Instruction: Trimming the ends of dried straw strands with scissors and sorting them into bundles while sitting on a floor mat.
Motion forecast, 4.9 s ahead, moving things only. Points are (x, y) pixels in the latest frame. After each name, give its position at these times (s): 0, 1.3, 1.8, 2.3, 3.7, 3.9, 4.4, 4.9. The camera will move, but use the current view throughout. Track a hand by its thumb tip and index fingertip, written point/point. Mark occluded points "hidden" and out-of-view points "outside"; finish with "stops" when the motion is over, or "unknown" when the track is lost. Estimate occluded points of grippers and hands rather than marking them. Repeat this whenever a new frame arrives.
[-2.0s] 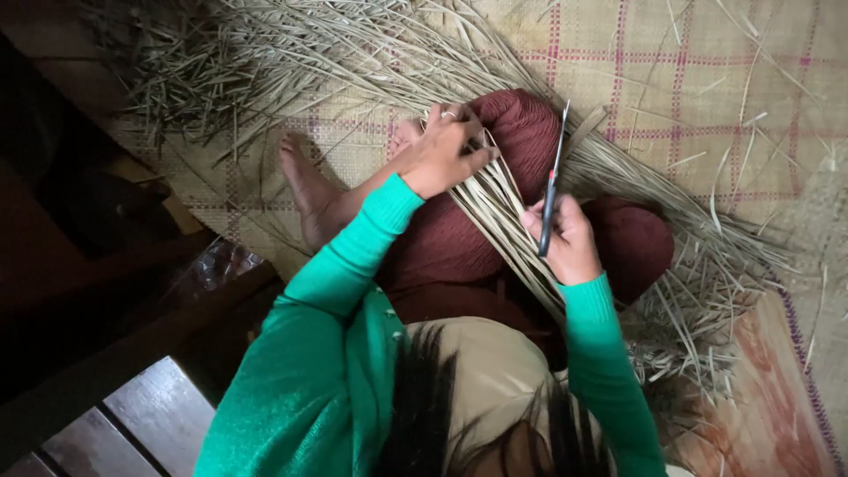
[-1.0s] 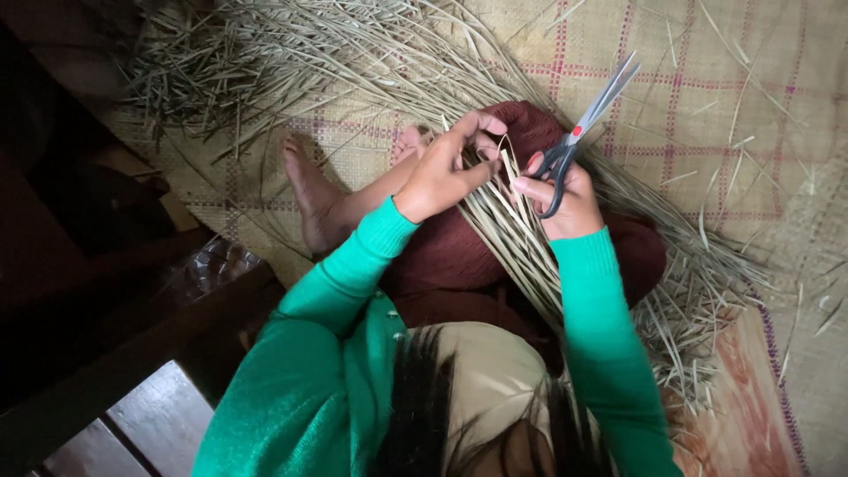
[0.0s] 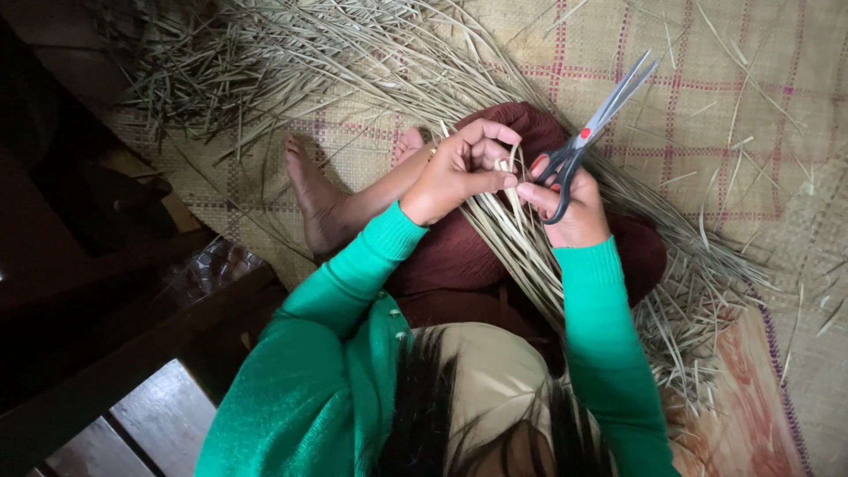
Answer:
black-handled scissors with red pivot: (583, 136) (591, 135) (612, 139) (619, 139) (608, 261) (602, 257) (614, 255) (607, 257)
bundle of dried straw strands: (514, 238) (524, 246) (532, 253) (538, 257) stops
left hand: (515, 183)/(514, 136) (510, 183)/(513, 142) (529, 196)/(543, 159) (514, 160)/(532, 164) (536, 217)/(561, 189) (536, 226)/(563, 204) (535, 232)/(562, 207) (526, 230)/(553, 185)
right hand: (520, 189)/(538, 171) (517, 185)/(536, 170) (543, 208)/(563, 185) (553, 206)/(571, 183) (630, 322)/(637, 309) (628, 318)/(636, 305) (649, 304)/(644, 296) (640, 318)/(645, 301)

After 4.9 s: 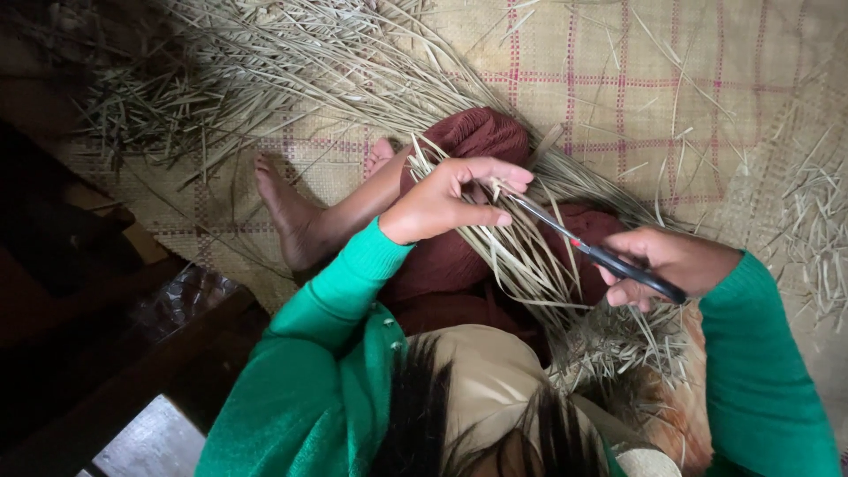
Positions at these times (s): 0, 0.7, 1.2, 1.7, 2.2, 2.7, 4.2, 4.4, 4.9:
black-handled scissors with red pivot: (579, 245) (583, 254) (559, 242) (560, 236) (565, 241) (571, 267) (558, 240) stops
left hand: (504, 225)/(528, 179) (487, 203)/(518, 176) (501, 214)/(530, 190) (515, 243)/(552, 180) (515, 216)/(528, 203) (506, 196)/(525, 184) (519, 238)/(545, 173) (530, 231)/(552, 214) (521, 223)/(541, 155)
right hand: (614, 302)/(617, 285) (611, 320)/(627, 299) (583, 300)/(596, 283) (595, 273)/(588, 272) (595, 268)/(590, 276) (595, 320)/(602, 306) (587, 289)/(582, 275) (581, 276)/(578, 270) (577, 293)/(571, 278)

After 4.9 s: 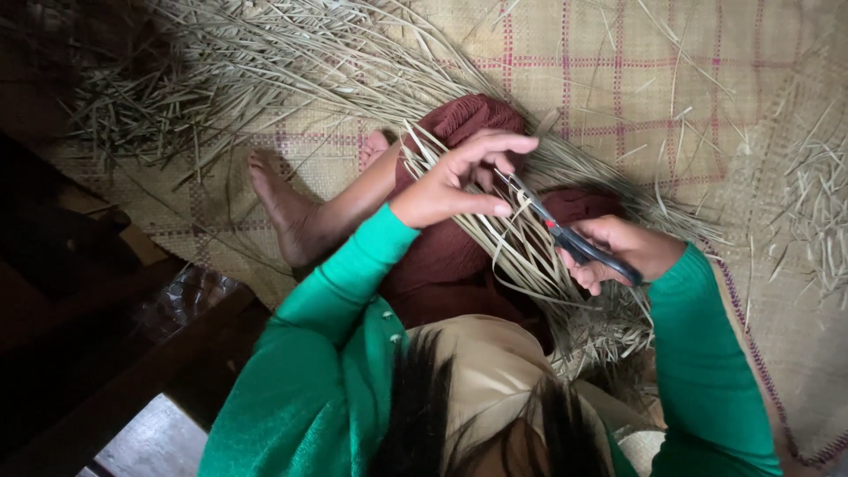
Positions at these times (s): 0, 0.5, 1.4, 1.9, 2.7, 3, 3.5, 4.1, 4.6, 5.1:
black-handled scissors with red pivot: (554, 228) (553, 228) (553, 227) (562, 216) (565, 215) (564, 216) (561, 207) (607, 156) (565, 139) (532, 215)
left hand: (510, 216)/(527, 145) (510, 194)/(513, 181) (528, 232)/(535, 211) (530, 196)/(539, 211) (530, 192)/(553, 200) (532, 194)/(547, 209) (531, 188)/(551, 201) (526, 192)/(540, 208) (505, 221)/(506, 216) (441, 230)/(453, 228)
right hand: (573, 282)/(567, 267) (572, 282)/(566, 269) (576, 278)/(566, 264) (590, 267)/(573, 265) (586, 267)/(582, 259) (586, 267)/(584, 259) (599, 255)/(586, 254) (604, 208)/(598, 223) (535, 198)/(541, 189) (557, 257)/(564, 258)

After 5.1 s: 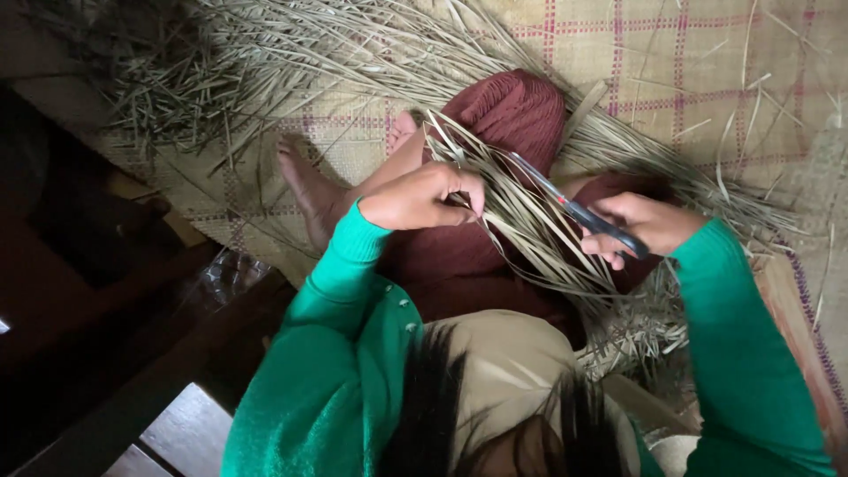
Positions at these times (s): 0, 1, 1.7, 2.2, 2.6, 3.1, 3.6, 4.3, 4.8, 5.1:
black-handled scissors with red pivot: (564, 203) (534, 176) (527, 185) (544, 160) (552, 141) (591, 127) (577, 123) stops
left hand: (462, 219)/(474, 217) (491, 171)/(484, 138) (516, 188)/(503, 189) (518, 190)/(514, 185) (522, 189)/(526, 176) (451, 90)/(451, 72) (489, 134)/(500, 102) (485, 165)/(505, 157) (488, 162)/(496, 150) (473, 166)/(477, 159)
right hand: (589, 248)/(598, 249) (549, 217)/(568, 225) (554, 228)/(563, 230) (564, 211)/(572, 211) (525, 216)/(544, 181) (557, 196)/(573, 176) (550, 192)/(562, 173) (561, 192)/(566, 170) stops

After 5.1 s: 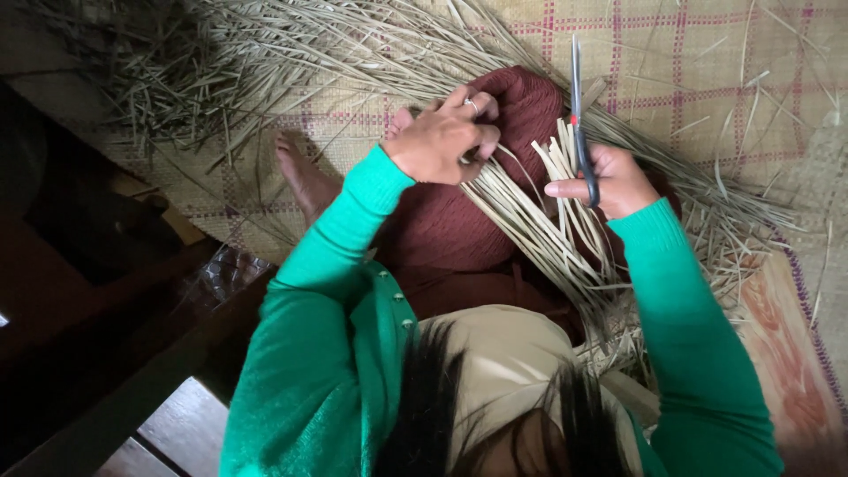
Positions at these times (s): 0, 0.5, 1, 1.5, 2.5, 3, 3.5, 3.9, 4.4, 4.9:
black-handled scissors with red pivot: (575, 123) (580, 108) (536, 118) (561, 96) (583, 118) (592, 188) (576, 212) (570, 203) (570, 187) (556, 177)
bundle of dried straw strands: (538, 221) (524, 210) (512, 214) (518, 213) (532, 221) (531, 223) (535, 232) stops
left hand: (468, 165)/(471, 157) (474, 158)/(468, 146) (478, 174)/(489, 149) (494, 141)/(502, 133) (490, 136)/(498, 133) (505, 145)/(518, 122) (516, 153)/(521, 133) (524, 147)/(520, 136) (517, 159)/(518, 129) (543, 180)/(536, 111)
right hand: (557, 192)/(560, 171) (544, 158)/(566, 140) (493, 173)/(511, 156) (509, 153)/(524, 139) (538, 185)/(550, 165) (602, 255)/(597, 240) (603, 270)/(592, 261) (584, 264)/(585, 255) (585, 244)/(599, 250) (570, 231)/(589, 238)

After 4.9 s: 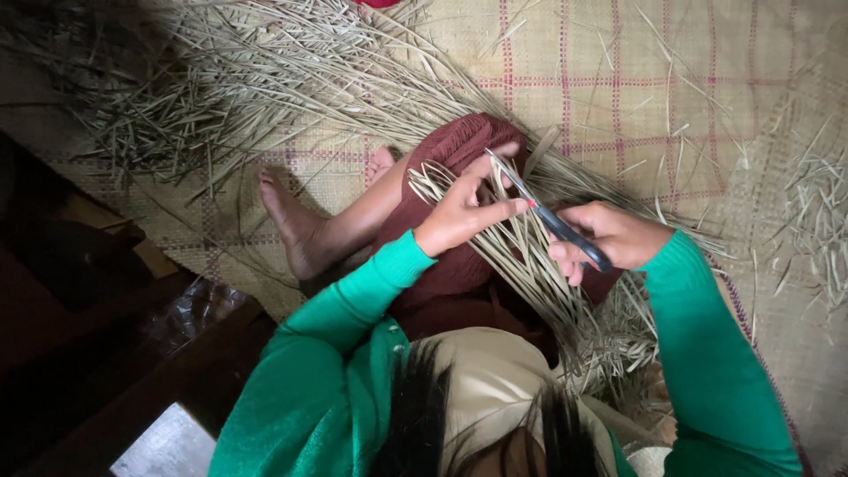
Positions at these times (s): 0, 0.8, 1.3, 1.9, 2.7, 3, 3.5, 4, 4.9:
black-handled scissors with red pivot: (537, 207) (536, 196) (530, 186) (530, 198) (538, 161) (575, 147) (503, 158) (507, 205) (466, 200)
bundle of dried straw strands: (521, 254) (526, 254) (524, 251) (524, 252) (519, 248) (520, 245) (496, 232) (495, 223) (481, 217)
left hand: (525, 209)/(517, 149) (527, 199)/(540, 180) (524, 195)/(530, 211) (518, 198)/(523, 214) (528, 220)/(524, 253) (517, 194)/(510, 202) (417, 140)/(413, 149) (413, 140)/(419, 148) (412, 150)/(421, 157)
right hand: (552, 255)/(567, 262) (552, 239)/(565, 256) (543, 233)/(557, 237) (551, 253)/(561, 245) (554, 216)/(556, 209) (548, 198)/(557, 191) (485, 210)/(497, 195) (519, 252)/(528, 258) (476, 227)/(488, 249)

